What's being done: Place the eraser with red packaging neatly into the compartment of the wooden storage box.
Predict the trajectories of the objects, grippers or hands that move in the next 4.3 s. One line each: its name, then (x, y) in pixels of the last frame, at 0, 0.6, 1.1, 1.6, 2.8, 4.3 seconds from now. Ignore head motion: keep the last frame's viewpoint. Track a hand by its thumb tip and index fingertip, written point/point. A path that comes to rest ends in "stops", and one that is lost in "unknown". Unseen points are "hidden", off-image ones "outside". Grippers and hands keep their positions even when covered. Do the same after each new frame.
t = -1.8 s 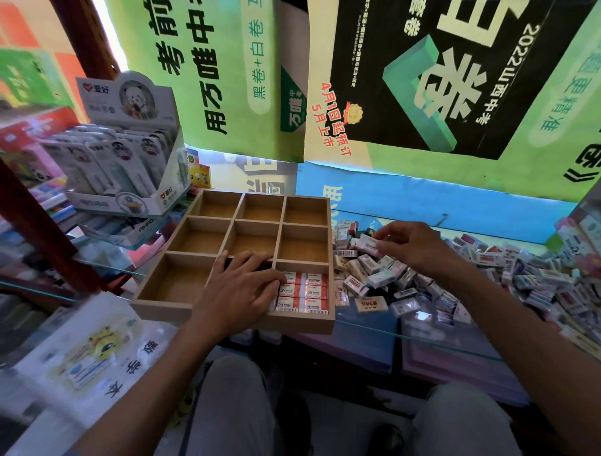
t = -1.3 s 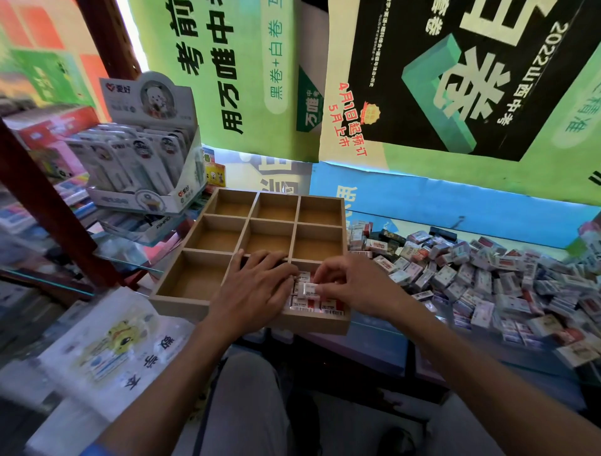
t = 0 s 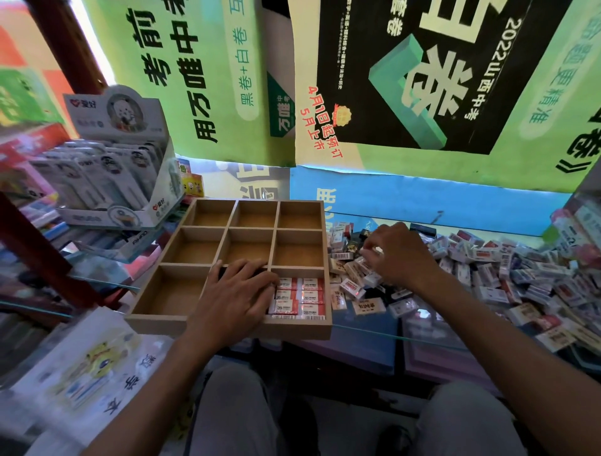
red and white eraser: hidden hidden (346, 224) (347, 226) (305, 302) (310, 308)
right hand: (363, 247)/(366, 245) (351, 229)/(341, 217) (344, 235)/(342, 226) (352, 224)/(352, 219) (305, 308)/(314, 308) (290, 291)/(287, 289)

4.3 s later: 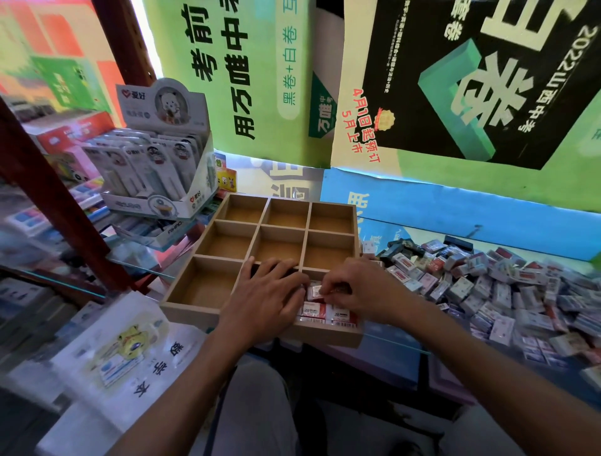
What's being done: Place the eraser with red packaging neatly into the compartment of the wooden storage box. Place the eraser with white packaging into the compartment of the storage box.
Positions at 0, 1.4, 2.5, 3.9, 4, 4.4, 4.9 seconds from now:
left hand: (303, 289)/(307, 283) (505, 408)/(521, 384) (566, 368)/(550, 325) (444, 327)/(431, 300) (440, 320)/(433, 300) (463, 262)/(452, 249) (429, 271)/(437, 257)
right hand: (322, 295)/(318, 293) outside (588, 317)/(593, 290) (478, 352)/(478, 341) (479, 349)/(482, 350) (473, 353)/(494, 361) (485, 349)/(490, 360)

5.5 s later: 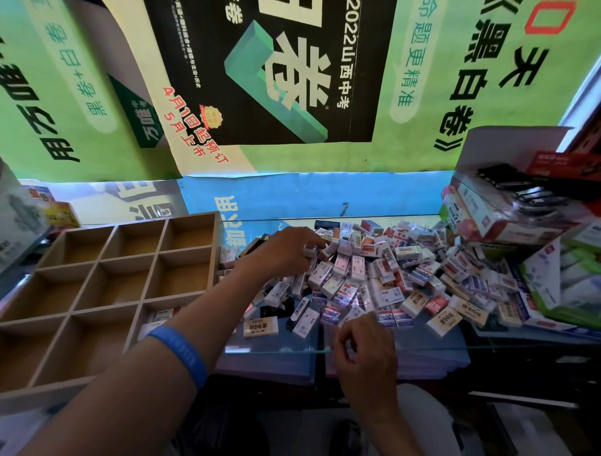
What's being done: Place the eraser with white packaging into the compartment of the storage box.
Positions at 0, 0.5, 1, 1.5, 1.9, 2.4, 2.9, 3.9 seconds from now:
red and white eraser: (310, 249) (274, 249) (224, 249) (159, 249) (132, 303) (133, 306) (155, 308) (160, 311)
red and white eraser: hidden (302, 235) (306, 225) (185, 244) (162, 301) (200, 301) (191, 301) (187, 314)
left hand: (308, 259)/(325, 248) (283, 222)/(296, 221) (301, 234)/(301, 224) (189, 260)/(184, 241) (145, 309)/(145, 288) (145, 307)/(133, 301) (157, 303)/(161, 293) (155, 299)/(164, 291)
right hand: (339, 329)/(343, 340) (341, 330)/(343, 342) (341, 331)/(345, 343) (302, 314)/(306, 318) (170, 301)/(171, 285) (191, 308)/(206, 285) (200, 305)/(205, 284) (198, 313)/(195, 306)

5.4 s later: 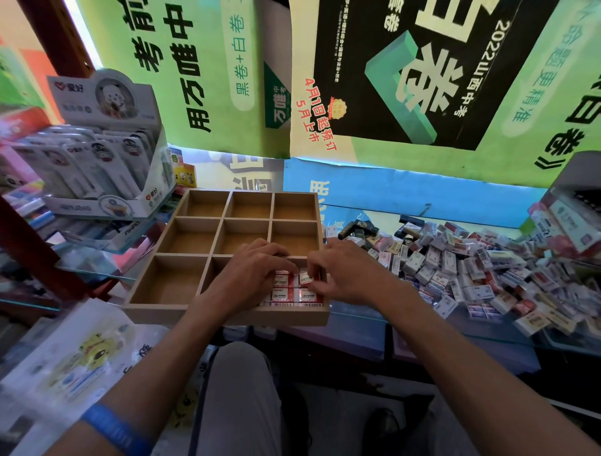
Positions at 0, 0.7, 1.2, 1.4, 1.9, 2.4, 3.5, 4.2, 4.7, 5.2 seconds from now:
red and white eraser: hidden hidden hidden hidden hidden hidden (362, 251) (312, 267) (306, 271) (307, 272)
left hand: (278, 270)/(297, 264) (278, 270)/(298, 265) (274, 271)/(295, 265) (276, 273)/(296, 264) (272, 275)/(295, 266) (298, 273)/(306, 260) (293, 270)/(298, 260) (283, 273)/(292, 263) (277, 273)/(285, 265) (273, 269)/(281, 262)
right hand: (305, 283)/(311, 277) (311, 282)/(315, 285) (303, 290)/(307, 286) (293, 298)/(309, 280) (304, 317)/(313, 286) (464, 211)/(468, 197) (373, 255)/(368, 238) (318, 271)/(322, 265) (308, 273)/(312, 267) (310, 273)/(313, 271)

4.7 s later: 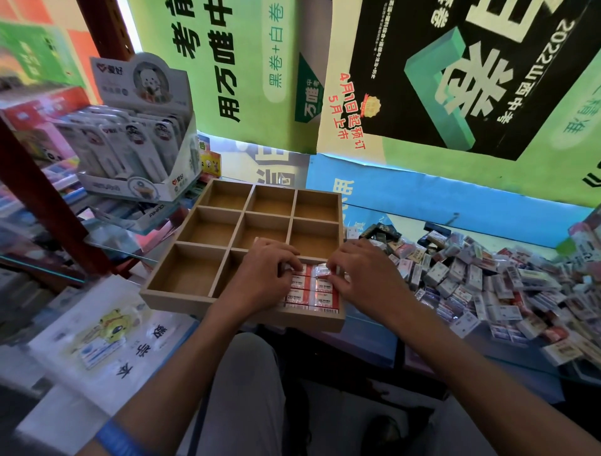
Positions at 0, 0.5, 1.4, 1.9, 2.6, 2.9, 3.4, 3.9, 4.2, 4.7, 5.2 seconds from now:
cream eraser with black lettering: (380, 303) (380, 303) (380, 303) (380, 303) (380, 303) (380, 303) (372, 313) (347, 303) (264, 274) (240, 265) (243, 266)
left hand: (293, 270)/(302, 263) (290, 265)/(299, 259) (289, 270)/(305, 264) (291, 317)/(295, 301) (310, 308)/(302, 304) (317, 303)/(308, 306) (309, 305)/(305, 305) (233, 284)/(239, 275) (220, 277)/(224, 261) (217, 277)/(227, 265) (217, 279)/(227, 267)
right hand: (326, 274)/(330, 268) (328, 273)/(330, 272) (320, 320)/(322, 299) (333, 320)/(330, 306) (338, 340)/(335, 303) (380, 346)/(376, 315) (375, 325)/(380, 318) (340, 300)/(347, 297) (268, 280)/(266, 273) (250, 266)/(251, 265) (248, 268)/(246, 255)

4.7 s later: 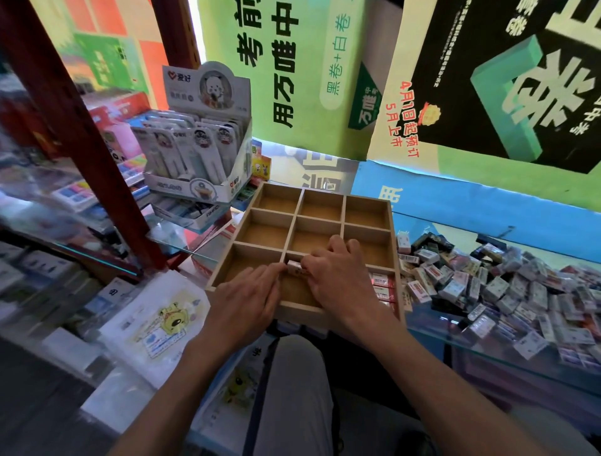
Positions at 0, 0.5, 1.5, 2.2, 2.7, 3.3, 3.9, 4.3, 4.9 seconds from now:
cream eraser with black lettering: (424, 280) (424, 280) (424, 280) hidden hidden (387, 256) (304, 281) stops
left hand: (279, 279)/(286, 268) (279, 281)/(286, 270) (280, 282)/(286, 271) (283, 285)/(286, 269) (285, 274)/(281, 276) (286, 274)/(283, 255) (285, 280)/(294, 264) (286, 280)/(295, 263) (292, 281)/(298, 278)
right hand: (307, 269)/(307, 269) (306, 272)/(303, 259) (305, 265)/(306, 269) (416, 274)/(430, 279) (421, 268)/(429, 276) (383, 246)/(389, 246) (302, 277)/(309, 274) (301, 273)/(305, 275) (410, 262)/(404, 250)

